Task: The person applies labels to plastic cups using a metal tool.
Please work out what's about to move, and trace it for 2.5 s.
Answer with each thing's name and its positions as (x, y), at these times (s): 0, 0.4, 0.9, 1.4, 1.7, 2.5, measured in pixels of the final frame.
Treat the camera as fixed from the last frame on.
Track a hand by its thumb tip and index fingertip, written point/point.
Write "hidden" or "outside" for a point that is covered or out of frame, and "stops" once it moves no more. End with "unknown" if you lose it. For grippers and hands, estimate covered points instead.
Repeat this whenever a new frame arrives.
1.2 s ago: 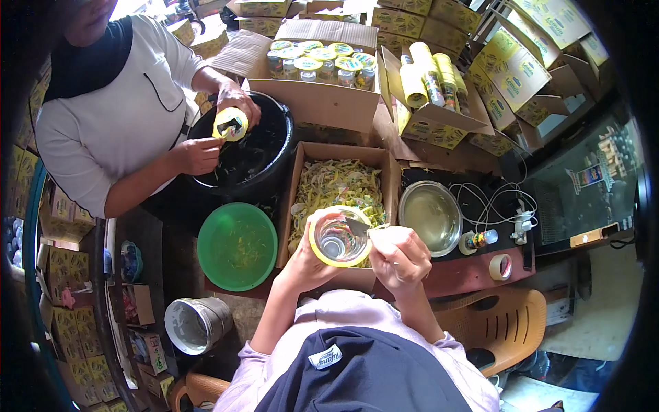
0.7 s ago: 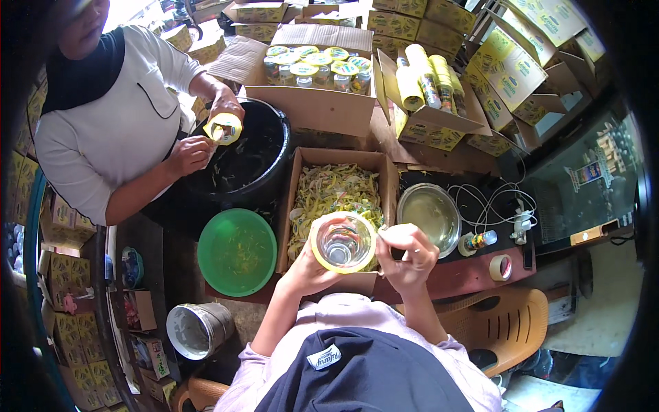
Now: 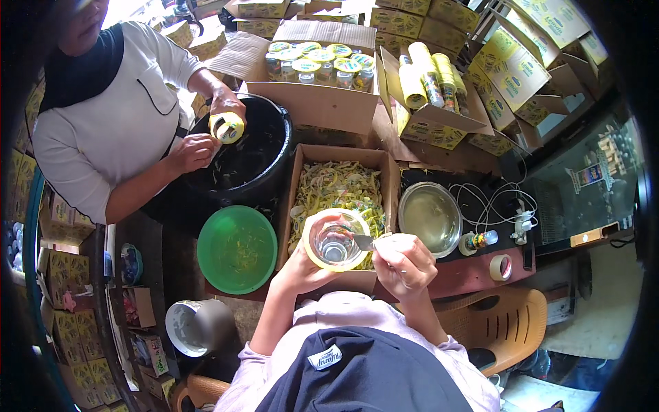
small metal blade: (367, 243) (369, 240) (368, 234) (390, 227) (390, 230) (377, 242)
left hand: (352, 266)/(337, 216) (352, 270)/(341, 219) (354, 275)/(346, 225) (353, 267)/(336, 211) (345, 253)/(318, 209) (355, 259)/(309, 217)
right hand: (379, 247)/(380, 249) (379, 247)/(381, 246) (377, 244)/(382, 244) (386, 234)/(391, 231) (386, 239)/(388, 235) (373, 244)/(380, 244)

